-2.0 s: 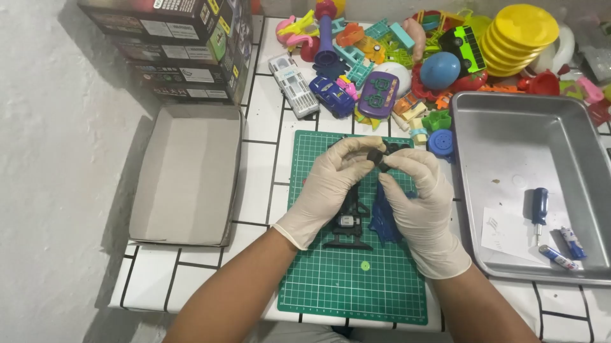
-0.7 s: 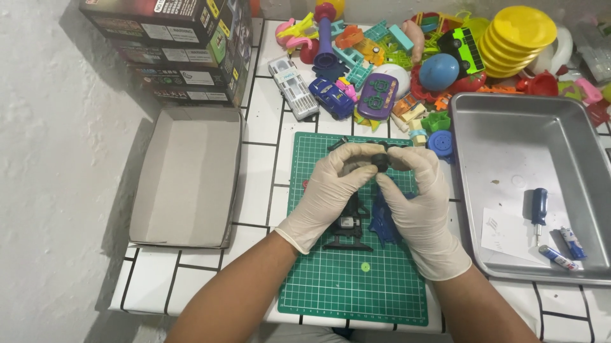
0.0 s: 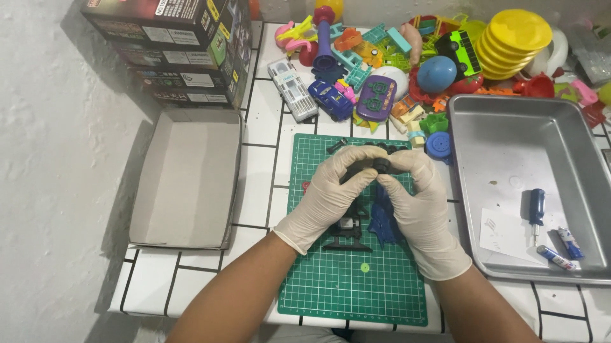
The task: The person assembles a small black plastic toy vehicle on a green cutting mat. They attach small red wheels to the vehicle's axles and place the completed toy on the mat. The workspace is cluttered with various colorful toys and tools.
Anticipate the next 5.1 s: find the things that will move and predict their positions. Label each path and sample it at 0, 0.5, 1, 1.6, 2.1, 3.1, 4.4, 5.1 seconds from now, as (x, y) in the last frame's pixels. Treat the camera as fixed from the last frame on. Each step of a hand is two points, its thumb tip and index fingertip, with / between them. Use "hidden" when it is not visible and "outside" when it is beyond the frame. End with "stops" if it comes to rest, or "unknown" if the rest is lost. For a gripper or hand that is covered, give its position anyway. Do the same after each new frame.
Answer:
black toy wheel with tire: (381, 165) (380, 167) (378, 168) (384, 168) (383, 176) (370, 183) stops
black rubber tire: hidden hidden hidden hidden hidden (383, 162) (372, 155) (370, 164)
left hand: (381, 169)/(384, 149) (381, 171)/(383, 152) (377, 169)/(381, 154) (381, 169)/(385, 156) (371, 220)/(357, 160) (369, 215)/(359, 159) (377, 158)/(376, 135) (370, 164)/(375, 149)
right hand: (378, 172)/(387, 157) (378, 174)/(387, 162) (379, 175)/(385, 168) (377, 173)/(383, 153) (385, 181)/(378, 163) (407, 176)/(391, 164) (388, 164)/(392, 147) (398, 170)/(407, 154)

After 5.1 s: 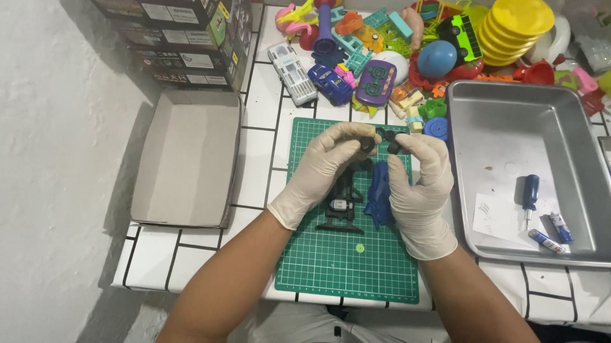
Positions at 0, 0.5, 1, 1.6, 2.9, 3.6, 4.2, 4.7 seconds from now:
black toy wheel hub: (393, 147) (387, 151) (377, 150) (376, 150) (379, 146) (376, 149) stops
left hand: (367, 144)/(373, 129) (367, 146)/(369, 132) (370, 148)/(370, 130) (372, 148)/(373, 133) (370, 141)/(376, 131) (378, 154)/(382, 132) stops
right hand: (394, 150)/(403, 133) (386, 153)/(397, 138) (377, 153)/(386, 138) (376, 155)/(382, 140) (376, 152)/(387, 134) (373, 155)/(382, 140) stops

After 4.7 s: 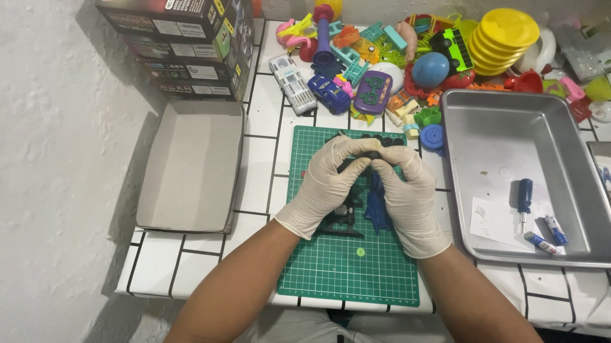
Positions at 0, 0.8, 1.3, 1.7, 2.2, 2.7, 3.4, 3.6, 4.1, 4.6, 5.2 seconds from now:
black toy wheel hub: (398, 142) (398, 142) (398, 142) (398, 142) (401, 146) (380, 147) (374, 149) stops
left hand: (375, 158)/(380, 139) (372, 155)/(375, 142) (360, 149)/(365, 139) (357, 152)/(366, 137) (362, 142)/(369, 138) (360, 143)/(371, 127) (369, 152)/(375, 133) (369, 154)/(376, 134) (372, 154)/(378, 133) stops
right hand: (375, 158)/(379, 150) (371, 160)/(376, 140) (375, 162)/(376, 151) (418, 158)/(405, 141) (401, 157)/(400, 147) (379, 155)/(385, 137) (372, 156)/(379, 139) (374, 155)/(382, 138) (371, 156)/(384, 139) (373, 156)/(381, 147) (375, 153)/(379, 152)

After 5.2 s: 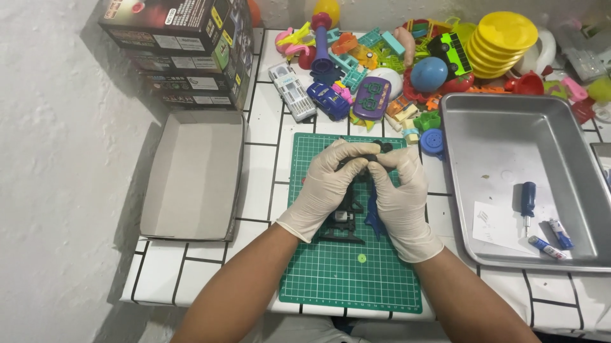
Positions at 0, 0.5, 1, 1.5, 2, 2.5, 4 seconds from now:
black toy wheel hub: (387, 147) (387, 147) (387, 147) (387, 147) (387, 147) hidden (370, 158)
black rubber tire: (377, 144) (377, 144) (377, 144) (377, 144) (377, 144) hidden (363, 156)
left hand: (371, 157)/(375, 145) (370, 154)/(370, 140) (358, 150)/(361, 139) (354, 152)/(359, 144) (358, 156)/(362, 151) (376, 145)/(387, 139) (366, 157)/(368, 140)
right hand: (372, 160)/(376, 159) (364, 165)/(372, 141) (379, 163)/(380, 146) (388, 164)/(385, 156) (413, 164)/(399, 144) (406, 165)/(394, 155) (368, 162)/(374, 147)

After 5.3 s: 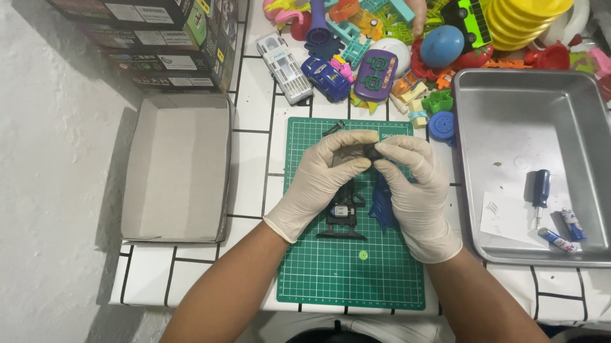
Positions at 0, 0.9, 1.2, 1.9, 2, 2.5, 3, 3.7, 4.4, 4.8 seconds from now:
black toy wheel hub: (374, 152) (375, 154) (376, 155) (376, 153) (376, 154) (376, 154) (375, 148) (397, 151) hidden hidden
black rubber tire: (369, 152) (372, 154) (375, 155) (376, 153) (376, 154) (376, 154) (375, 148) (397, 151) hidden hidden
left hand: (377, 161)/(376, 135) (380, 163)/(379, 137) (373, 162)/(374, 139) (374, 158)/(375, 136) (374, 158)/(375, 138) (376, 154)/(379, 141) (367, 148)/(371, 137) (324, 131)/(333, 129) stops
right hand: (374, 160)/(381, 144) (371, 159)/(378, 139) (376, 162)/(381, 146) (376, 161)/(384, 143) (376, 161)/(383, 143) (374, 164)/(383, 150) (373, 156)/(379, 134) (405, 151)/(401, 144) (369, 169)/(371, 153) (376, 160)/(373, 148)

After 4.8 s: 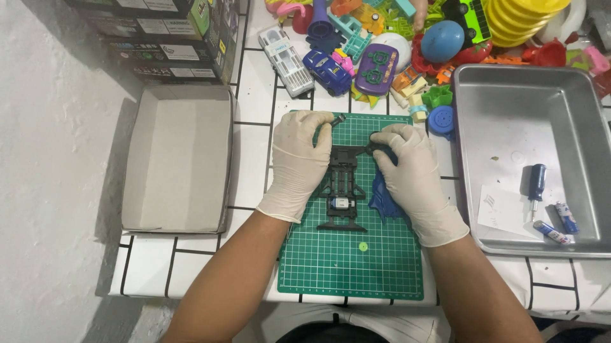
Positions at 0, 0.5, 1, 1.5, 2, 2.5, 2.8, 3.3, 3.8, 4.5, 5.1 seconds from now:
left hand: (326, 124)/(332, 122) (325, 124)/(332, 123) (324, 124)/(331, 123) (336, 135)/(339, 131) (323, 116)/(329, 111) (319, 115)/(326, 113) (322, 116)/(327, 114) (325, 117)/(331, 115) (318, 113)/(322, 114) (319, 116)/(323, 121) (317, 117)/(324, 115)
right hand: (376, 153)/(373, 141) (411, 151)/(397, 139) (406, 150)/(395, 134) (404, 151)/(389, 134) (414, 146)/(404, 121) (409, 142)/(400, 122) (407, 140)/(399, 122) (401, 145)/(393, 127) (396, 147)/(386, 130) (413, 142)/(410, 117) (428, 136)/(411, 159)

